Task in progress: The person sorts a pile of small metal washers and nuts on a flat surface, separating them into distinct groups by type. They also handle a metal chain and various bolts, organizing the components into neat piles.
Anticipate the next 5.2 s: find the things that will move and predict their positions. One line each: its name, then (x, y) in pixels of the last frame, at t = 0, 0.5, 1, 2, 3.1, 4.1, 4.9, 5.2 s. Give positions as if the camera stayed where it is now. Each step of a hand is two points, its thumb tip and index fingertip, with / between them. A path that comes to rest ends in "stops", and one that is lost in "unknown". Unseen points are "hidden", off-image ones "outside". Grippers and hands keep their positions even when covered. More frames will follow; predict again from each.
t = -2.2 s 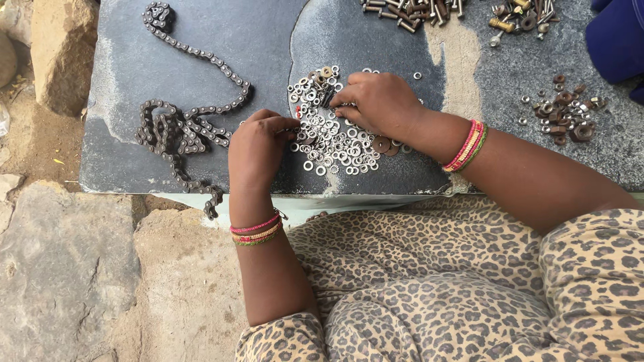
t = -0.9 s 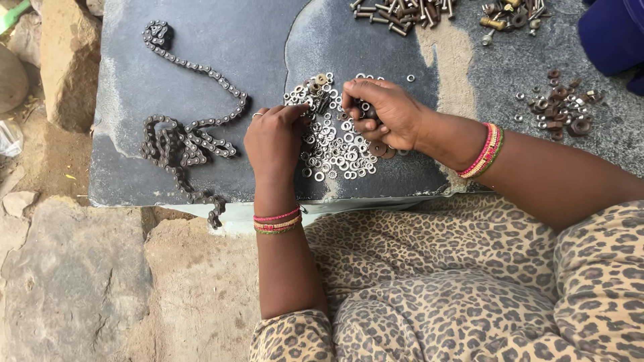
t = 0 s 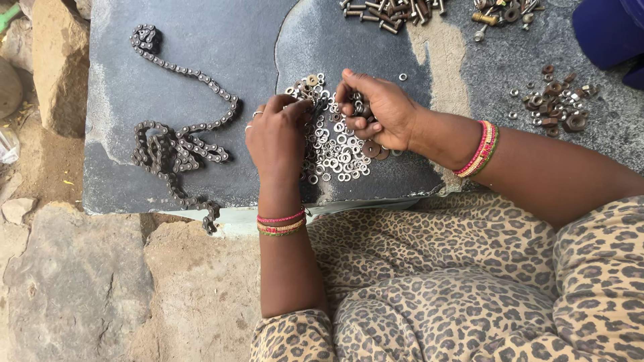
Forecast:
handful of metal nuts: (360, 107) (356, 111) (357, 114) (360, 117) (358, 119) (355, 124) (351, 134) (360, 120)
left hand: (304, 109)/(308, 101) (296, 104)/(294, 102) (300, 110)/(297, 96) (301, 126)/(299, 117) (303, 114)/(297, 108) (294, 134)/(292, 123) (319, 120)/(317, 110) (312, 144)/(303, 139)
right hand: (349, 72)/(345, 98) (347, 77)/(339, 101) (347, 80)/(338, 106) (348, 81)/(343, 110) (345, 84)/(338, 113) (337, 97)/(341, 122) (335, 99)/(334, 129) (341, 88)/(345, 114)

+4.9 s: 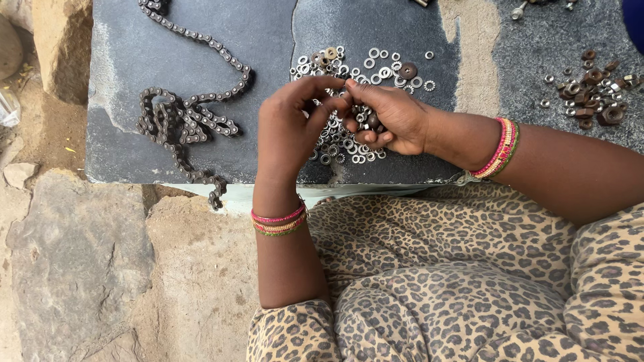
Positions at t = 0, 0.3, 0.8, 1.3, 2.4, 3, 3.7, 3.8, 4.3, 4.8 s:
handful of metal nuts: (367, 119) (378, 104) (377, 102) (369, 115) (372, 110) (390, 79) (380, 96) (388, 85) (389, 78) (379, 95)
left hand: (336, 102)/(335, 90) (325, 127)/(317, 121) (324, 133)/(320, 125) (327, 80)/(315, 55) (355, 85)/(357, 70) (320, 79)/(320, 70) (352, 81)/(368, 60) (335, 76)/(349, 61) (323, 83)/(324, 78) (366, 79)/(364, 66)
right hand: (353, 80)/(350, 112) (361, 69)/(363, 97) (362, 65)/(363, 95) (358, 73)/(349, 106) (371, 62)/(353, 95) (387, 38)/(376, 69) (375, 55)/(366, 87) (378, 48)/(372, 77) (382, 42)/(376, 71) (373, 52)/(361, 83)

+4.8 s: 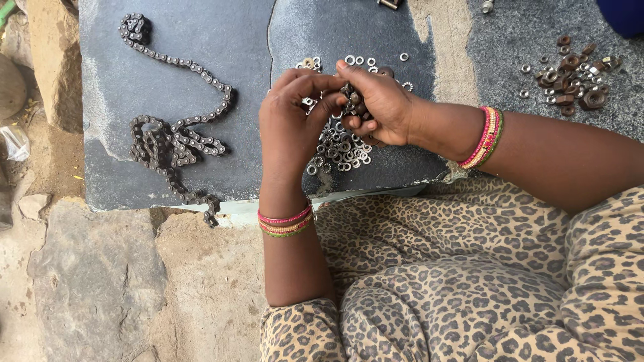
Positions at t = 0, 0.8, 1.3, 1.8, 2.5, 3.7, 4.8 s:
handful of metal nuts: (354, 103) (358, 93) (365, 77) (356, 91) hidden hidden hidden
pile of silver washers: (338, 141) (338, 141) (338, 141) (338, 141) (338, 141) (338, 141) (328, 104)
left hand: (336, 91)/(332, 79) (330, 79)/(328, 60) (310, 80)/(322, 58) (330, 78)/(325, 65) (329, 88)/(314, 79) (317, 87)/(316, 85) (357, 150)/(283, 90)
right hand: (343, 62)/(335, 92) (352, 55)/(342, 85) (360, 35)/(352, 67) (351, 44)/(344, 79) (332, 67)/(320, 73) (403, 11)/(393, 17) (549, 9)/(549, 13)

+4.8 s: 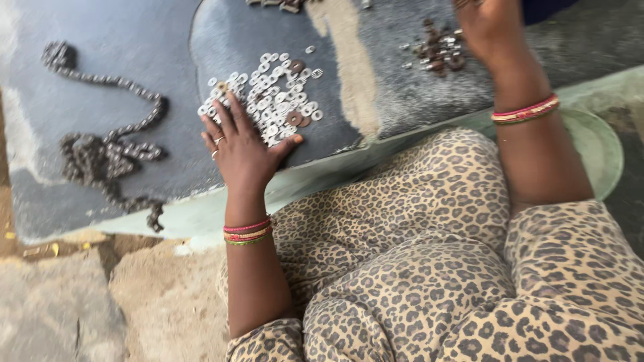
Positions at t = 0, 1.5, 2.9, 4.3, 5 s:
large dark rusty washer: (297, 66) (297, 66) (263, 64) (142, 27) (142, 27)
left hand: (304, 141)/(225, 93) (298, 153)/(214, 125) (294, 129)/(287, 111) (281, 122)/(270, 106) (280, 123)/(260, 101)
right hand: outside/(441, 1) (346, 135)/(328, 69) (313, 77)/(302, 73) (291, 72)/(277, 66) (251, 51)/(245, 47)

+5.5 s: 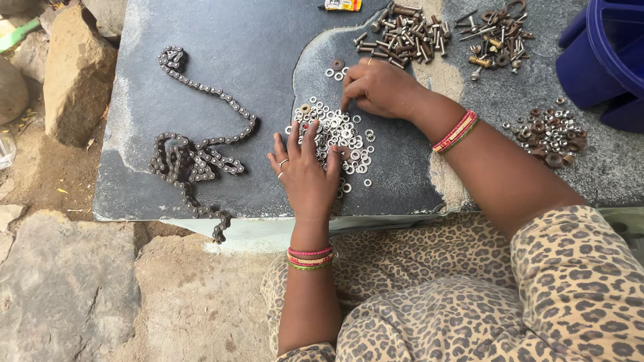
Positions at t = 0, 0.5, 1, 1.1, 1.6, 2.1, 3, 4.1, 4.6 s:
left hand: (334, 147)/(312, 122) (353, 151)/(336, 130) (354, 152)/(334, 136) (354, 152)/(335, 136) (355, 151)/(333, 134) (355, 152)/(335, 133) (331, 145)/(310, 121) (359, 155)/(342, 130) (359, 155)/(342, 131)
right hand: (354, 103)/(344, 106) (351, 100)/(334, 99) (356, 113)/(337, 116) (356, 106)/(341, 107) (353, 113)/(341, 117) (354, 111)/(343, 117) (356, 93)/(339, 96) (384, 114)/(369, 119) (391, 104)/(372, 104)

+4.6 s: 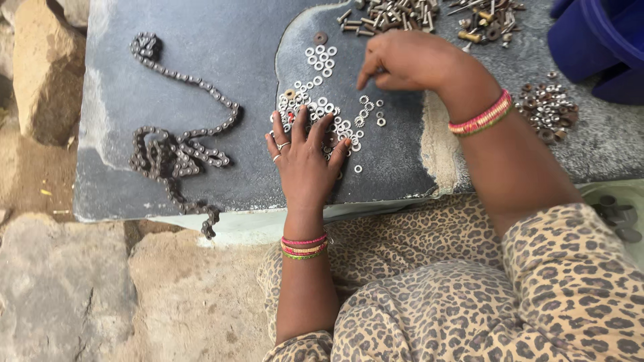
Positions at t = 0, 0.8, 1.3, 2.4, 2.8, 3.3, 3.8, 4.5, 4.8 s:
left hand: (349, 142)/(329, 117) (336, 152)/(343, 144) (349, 147)/(336, 133) (341, 154)/(345, 122) (344, 156)/(352, 133) (344, 151)/(343, 129) (335, 146)/(335, 126) (319, 143)/(325, 130) (322, 145)/(327, 128)
right hand: (381, 84)/(360, 86) (415, 133)/(408, 116) (377, 125)/(370, 120) (367, 118)/(357, 110) (350, 100)/(349, 95) (352, 97)/(353, 83) (326, 101)/(320, 98) (351, 102)/(333, 108) (358, 105)/(340, 111)

